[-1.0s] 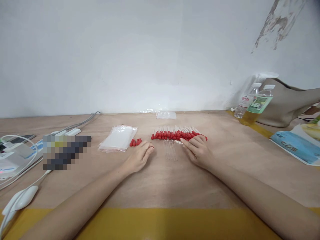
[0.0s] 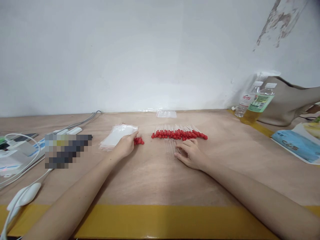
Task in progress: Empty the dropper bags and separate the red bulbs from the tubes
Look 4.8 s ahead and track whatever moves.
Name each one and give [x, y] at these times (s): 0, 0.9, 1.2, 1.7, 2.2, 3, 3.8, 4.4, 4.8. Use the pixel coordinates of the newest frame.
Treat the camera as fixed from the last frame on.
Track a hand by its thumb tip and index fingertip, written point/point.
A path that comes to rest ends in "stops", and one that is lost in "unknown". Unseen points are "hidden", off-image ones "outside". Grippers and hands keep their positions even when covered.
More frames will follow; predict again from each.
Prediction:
red rubber bulb: [153, 136] [154, 132] [152, 133] [164, 149] [164, 152] [165, 157] [144, 140] [132, 136] [132, 138]
clear dropper tube: hidden hidden [157, 128] [172, 150] [171, 152] [171, 157] [182, 139] [177, 144] [173, 147]
left hand: [133, 141]/[140, 133] [159, 131]/[159, 131] [152, 136]/[152, 133] [159, 152]/[163, 150] [166, 153]/[167, 151] [167, 157]/[162, 161] [143, 140]/[143, 148] [135, 136]/[132, 136] [133, 132]/[131, 134]
right hand: [177, 154]/[176, 149] [177, 161]/[175, 149] [176, 160]/[174, 147] [176, 153]/[173, 147] [174, 153]/[172, 153] [174, 158]/[174, 159] [188, 143]/[184, 140] [181, 147]/[179, 147] [175, 153]/[176, 147]

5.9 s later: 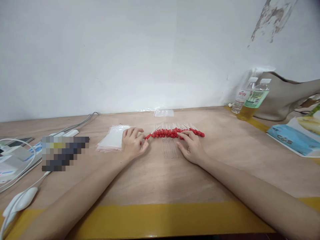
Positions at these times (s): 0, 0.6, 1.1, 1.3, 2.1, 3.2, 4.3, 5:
red rubber bulb: [148, 137] [161, 151] [163, 154] [163, 154] [129, 130] [136, 137] hidden hidden
clear dropper tube: [156, 129] [170, 151] [169, 154] [168, 154] [179, 140] [174, 147] hidden hidden
red rubber bulb: hidden hidden hidden hidden hidden [153, 136] [152, 139] [160, 153]
clear dropper tube: hidden hidden hidden hidden hidden hidden [164, 135] [168, 153]
left hand: [146, 140]/[145, 139] [157, 153]/[160, 149] [165, 155]/[166, 150] [165, 155]/[163, 152] [127, 129]/[131, 133] [138, 133]/[136, 135] [151, 142]/[148, 136] [163, 156]/[165, 147]
right hand: [179, 142]/[177, 134] [173, 151]/[170, 149] [169, 154]/[167, 150] [169, 154]/[170, 155] [185, 143]/[182, 141] [178, 147]/[176, 146] [180, 144]/[179, 133] [169, 155]/[167, 153]

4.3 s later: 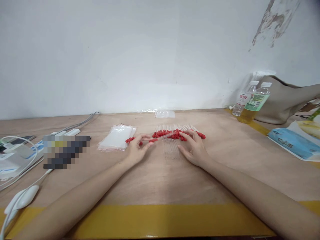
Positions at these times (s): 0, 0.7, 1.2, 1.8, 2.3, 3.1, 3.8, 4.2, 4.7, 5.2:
red rubber bulb: [153, 140] [161, 153] [163, 156] [162, 159] [128, 132] [130, 136] hidden hidden hidden hidden
clear dropper tube: [166, 136] [169, 154] [168, 156] [168, 159] [181, 142] [177, 149] hidden hidden hidden hidden
red rubber bulb: hidden hidden hidden hidden hidden [153, 136] [153, 136] [153, 134] [152, 132] [149, 129]
left hand: [152, 143]/[149, 137] [164, 157]/[166, 148] [163, 155]/[162, 158] [163, 159]/[162, 164] [126, 133]/[130, 130] [132, 138]/[129, 136] [152, 139]/[149, 136] [157, 138]/[151, 135] [152, 136]/[156, 134] [146, 133]/[150, 132]
right hand: [181, 145]/[180, 134] [170, 156]/[168, 154] [170, 155]/[168, 155] [178, 159]/[167, 162] [188, 144]/[184, 143] [182, 148]/[179, 147] [183, 147]/[179, 146] stops

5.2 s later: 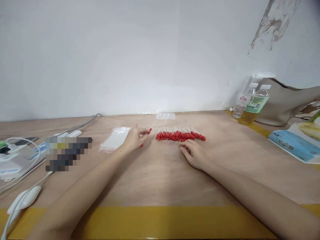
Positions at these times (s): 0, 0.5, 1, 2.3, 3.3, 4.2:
red rubber bulb: [150, 131] [164, 157] [163, 156] [137, 134] [124, 143] [124, 143]
clear dropper tube: [155, 123] [173, 156] [171, 156] [179, 144] [174, 151] hidden
left hand: [147, 134]/[151, 133] [158, 161]/[163, 161] [164, 159]/[169, 151] [136, 137]/[140, 135] [125, 137]/[123, 141] [162, 132]/[159, 135]
right hand: [182, 148]/[178, 146] [177, 156]/[173, 148] [173, 158]/[170, 157] [186, 146]/[184, 146] [178, 154]/[179, 152] [180, 152]/[177, 150]

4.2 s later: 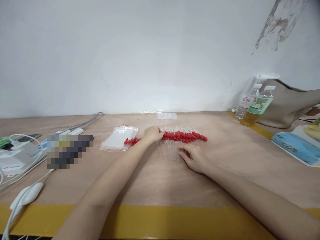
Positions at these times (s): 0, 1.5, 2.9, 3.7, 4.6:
red rubber bulb: [160, 131] [163, 154] [150, 151] [128, 137] [126, 142]
clear dropper tube: hidden [170, 154] [180, 148] [175, 152] hidden
left hand: [163, 132]/[160, 135] [164, 156]/[167, 151] [154, 153]/[152, 159] [131, 136]/[128, 134] [164, 139]/[163, 134]
right hand: [182, 152]/[178, 150] [172, 156]/[167, 153] [184, 153]/[178, 151] [179, 153]/[180, 152] [181, 151]/[178, 144]

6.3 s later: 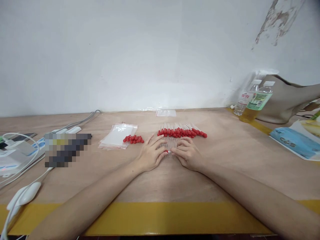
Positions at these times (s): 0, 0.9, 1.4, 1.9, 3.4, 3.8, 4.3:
red rubber bulb: [166, 152] [166, 159] [149, 140] [127, 130] hidden hidden hidden
clear dropper tube: [171, 152] [171, 158] [178, 140] [180, 144] hidden hidden hidden
left hand: [166, 153]/[167, 153] [165, 158]/[167, 162] [148, 142]/[150, 146] [128, 133]/[126, 127] [156, 129]/[158, 128] [152, 133]/[152, 134] [155, 135]/[156, 134]
right hand: [175, 152]/[170, 152] [178, 161]/[170, 158] [184, 143]/[180, 140] [187, 145]/[183, 144] [184, 144]/[181, 144] [183, 145]/[180, 143] [183, 144]/[182, 134]

